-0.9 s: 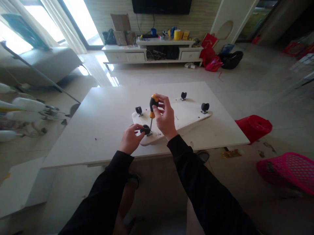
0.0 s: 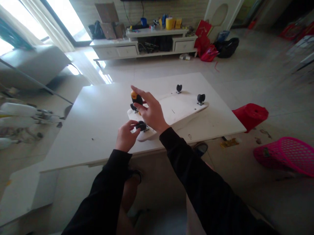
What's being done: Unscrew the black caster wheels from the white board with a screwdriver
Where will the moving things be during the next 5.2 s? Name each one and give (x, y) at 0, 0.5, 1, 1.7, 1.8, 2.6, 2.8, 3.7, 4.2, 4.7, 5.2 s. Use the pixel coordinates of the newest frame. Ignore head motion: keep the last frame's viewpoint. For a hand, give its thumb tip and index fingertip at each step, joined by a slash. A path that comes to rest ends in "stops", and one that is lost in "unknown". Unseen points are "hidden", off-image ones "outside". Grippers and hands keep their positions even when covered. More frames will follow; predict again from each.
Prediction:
yellow and black screwdriver: (138, 106) (139, 107) (141, 107) (143, 107) (143, 107) (142, 108) (142, 107) (141, 108) (141, 109) (151, 97) (160, 101)
left hand: (140, 128)/(139, 124) (140, 128)/(138, 124) (140, 128)/(138, 124) (140, 128)/(139, 124) (139, 129)/(139, 124) (139, 129)/(140, 125) (139, 129)/(140, 125) (139, 129)/(140, 125) (139, 129)/(140, 126) (139, 129)/(140, 125) (119, 128)/(121, 123)
right hand: (137, 103)/(130, 87) (143, 100)/(132, 87) (144, 99)/(134, 88) (141, 98)/(141, 93) (143, 98)/(140, 93) (139, 99)/(135, 89) (143, 100)/(135, 89) (143, 101)/(135, 91) (139, 102)/(137, 93) (155, 91)/(159, 80) (169, 99)/(180, 88)

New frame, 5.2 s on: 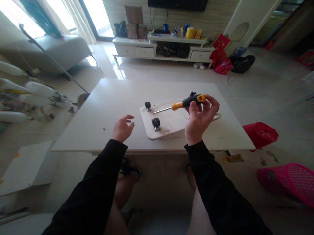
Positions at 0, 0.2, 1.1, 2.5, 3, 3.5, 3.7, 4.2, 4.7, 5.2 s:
yellow and black screwdriver: (182, 104) (169, 112) (172, 113) (174, 114) (179, 110) (176, 111) (176, 110) (171, 113) stops
small screw: (104, 129) (104, 129) (104, 129) hidden hidden hidden (126, 131) (133, 125) stops
left hand: (133, 123)/(135, 119) (104, 131)/(104, 129) (108, 134)/(109, 131) (124, 133)/(125, 129) (121, 133)/(125, 132) (125, 134)/(126, 136) (127, 132)/(128, 134) (143, 127)/(141, 128) stops
right hand: (192, 105)/(205, 96) (175, 113)/(187, 106) (173, 116)/(185, 107) (175, 115)/(186, 108) (181, 111)/(193, 105) (180, 110)/(193, 105) (180, 110)/(195, 105) (178, 109)/(191, 105) stops

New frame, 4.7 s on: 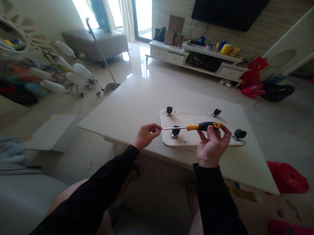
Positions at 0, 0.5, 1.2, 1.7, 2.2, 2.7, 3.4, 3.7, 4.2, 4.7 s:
yellow and black screwdriver: (195, 127) (194, 127) (195, 127) (195, 128) (199, 126) (190, 127) (183, 125) (181, 125) (179, 124) (174, 116)
small screw: (161, 129) (162, 130) (161, 130) (161, 130) (166, 129) (170, 135) (168, 134) (168, 134) (168, 134) hidden
left hand: (161, 130)/(162, 130) (162, 130)/(162, 131) (163, 130)/(161, 130) (163, 130)/(161, 129) (164, 135)/(163, 134) (175, 159)/(178, 159) (177, 169)/(180, 167) (178, 169)/(179, 167) (173, 174)/(173, 174) (171, 175)/(172, 177)
right hand: (207, 126)/(219, 126) (206, 126)/(219, 126) (208, 124)/(217, 125) (208, 123)/(217, 128) (212, 123)/(225, 125) (193, 124)/(209, 117) (185, 124)/(200, 116) (182, 124)/(196, 115) (179, 122)/(192, 112) (176, 116)/(178, 102)

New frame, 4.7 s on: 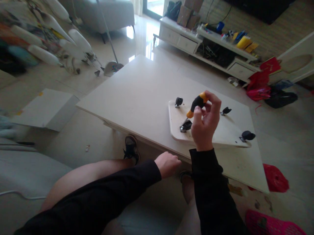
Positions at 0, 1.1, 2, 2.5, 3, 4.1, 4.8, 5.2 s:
left hand: (174, 167)/(175, 169) (176, 183)/(176, 182) (177, 186)/(178, 184) (174, 182)/(176, 181) stops
right hand: (197, 108)/(203, 93) (197, 110)/(205, 97) (195, 102)/(198, 89) (197, 103)/(198, 91) (199, 103)/(197, 90) (197, 100)/(199, 93) (202, 101)/(203, 93) (200, 101)/(206, 95)

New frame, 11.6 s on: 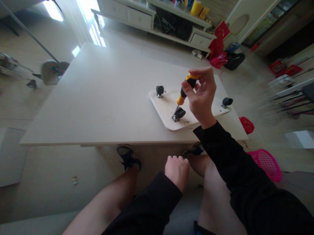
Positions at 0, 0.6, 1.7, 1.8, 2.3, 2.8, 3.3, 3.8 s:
yellow and black screwdriver: (184, 95) (184, 95) (183, 94) (184, 94) (184, 94) (186, 96) (212, 91) (192, 128)
left hand: (186, 167)/(185, 168) (185, 167)/(185, 167) (185, 166)/(185, 167) (184, 165)/(184, 167) (184, 166)/(184, 167) (180, 166)/(180, 165) (174, 127)/(169, 118) (187, 131)/(185, 130)
right hand: (182, 85)/(187, 75) (185, 85)/(189, 75) (186, 85)/(190, 73) (184, 85)/(192, 73) (186, 84)/(194, 75) (185, 88)/(195, 79) (212, 86)/(231, 71) (199, 128)/(209, 117)

